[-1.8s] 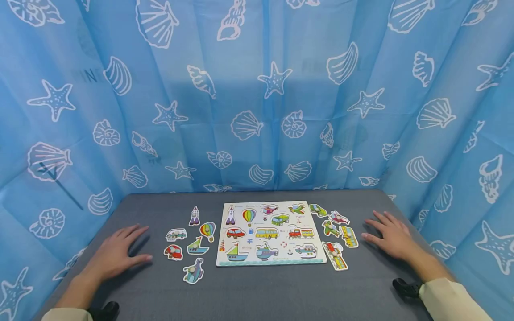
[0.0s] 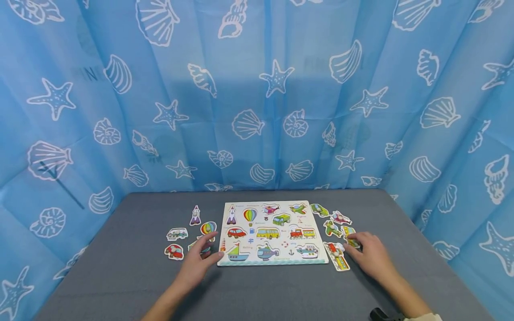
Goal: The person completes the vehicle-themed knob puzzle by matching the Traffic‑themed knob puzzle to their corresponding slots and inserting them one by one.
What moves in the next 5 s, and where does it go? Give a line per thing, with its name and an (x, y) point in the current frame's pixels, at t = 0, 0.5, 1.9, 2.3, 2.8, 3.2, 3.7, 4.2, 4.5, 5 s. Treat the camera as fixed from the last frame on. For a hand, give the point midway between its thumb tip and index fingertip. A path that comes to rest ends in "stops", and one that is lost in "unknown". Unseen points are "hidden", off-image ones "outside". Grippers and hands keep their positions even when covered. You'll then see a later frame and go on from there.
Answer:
red train puzzle piece: (337, 257) (337, 257) (337, 252) (335, 242) (327, 234) (316, 234) (304, 233) stops
left hand: (225, 242) (234, 247) (233, 252) stops
right hand: (350, 243) (342, 249) (341, 252) (343, 244) (333, 236) (321, 233) (310, 233) (305, 233) stops

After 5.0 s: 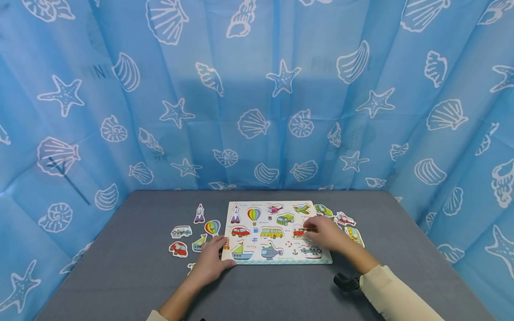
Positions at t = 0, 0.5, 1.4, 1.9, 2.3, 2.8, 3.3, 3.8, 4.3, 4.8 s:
green truck puzzle piece: (324, 210) (323, 210) (322, 209) (322, 209) (321, 208) (314, 207) (305, 210) (295, 214) (286, 219) (284, 219)
right hand: (309, 232) (316, 216) (325, 209) (326, 210) (327, 208) (320, 207) (310, 210) (301, 215) (291, 218) (288, 219)

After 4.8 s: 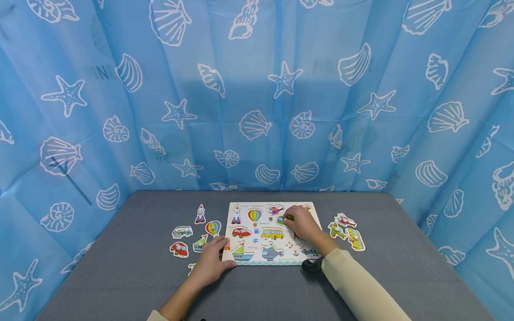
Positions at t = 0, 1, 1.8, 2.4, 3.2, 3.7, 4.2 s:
green airplane puzzle piece: (337, 231) (337, 231) (336, 230) (335, 230) (336, 229) (332, 226) (323, 218)
right hand: (288, 220) (290, 221) (314, 223) (336, 229) (341, 231) (338, 225) (330, 217)

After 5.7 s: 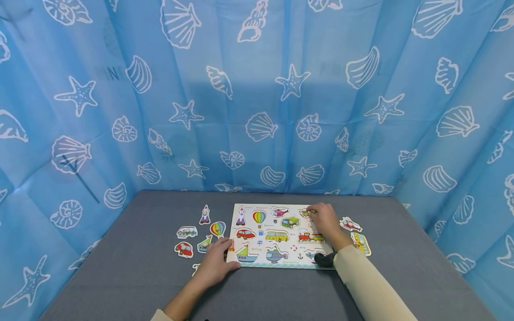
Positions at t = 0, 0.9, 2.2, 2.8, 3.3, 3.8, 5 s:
pink helicopter puzzle piece: (350, 225) (350, 225) hidden (351, 224) (350, 224) (348, 223) (318, 207)
right hand: (313, 212) (312, 211) (343, 228) (356, 230) (355, 225) (355, 225) (324, 208)

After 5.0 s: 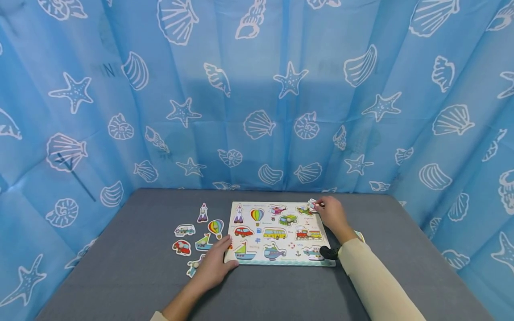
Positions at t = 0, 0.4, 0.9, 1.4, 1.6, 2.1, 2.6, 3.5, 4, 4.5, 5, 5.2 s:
pink helicopter puzzle piece: (316, 205) (304, 204) (290, 204) (279, 208) stops
right hand: (322, 206) (310, 205) (296, 206) (286, 208) (284, 209) (281, 210) (280, 208) (302, 209) (318, 217) (335, 225) (352, 232) (357, 237)

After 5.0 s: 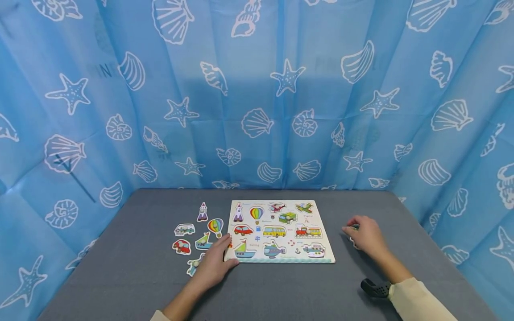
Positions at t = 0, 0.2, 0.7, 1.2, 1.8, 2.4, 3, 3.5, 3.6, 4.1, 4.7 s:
yellow bus puzzle piece: (355, 240) (354, 237) (356, 236) (350, 228) (340, 216) (328, 206) (309, 208) (297, 214) (295, 215) (286, 224) (276, 230)
right hand: (351, 229) (356, 234) (363, 238) (357, 230) (347, 217) (334, 207) (317, 207) (305, 214) (303, 215) (294, 222) (283, 228)

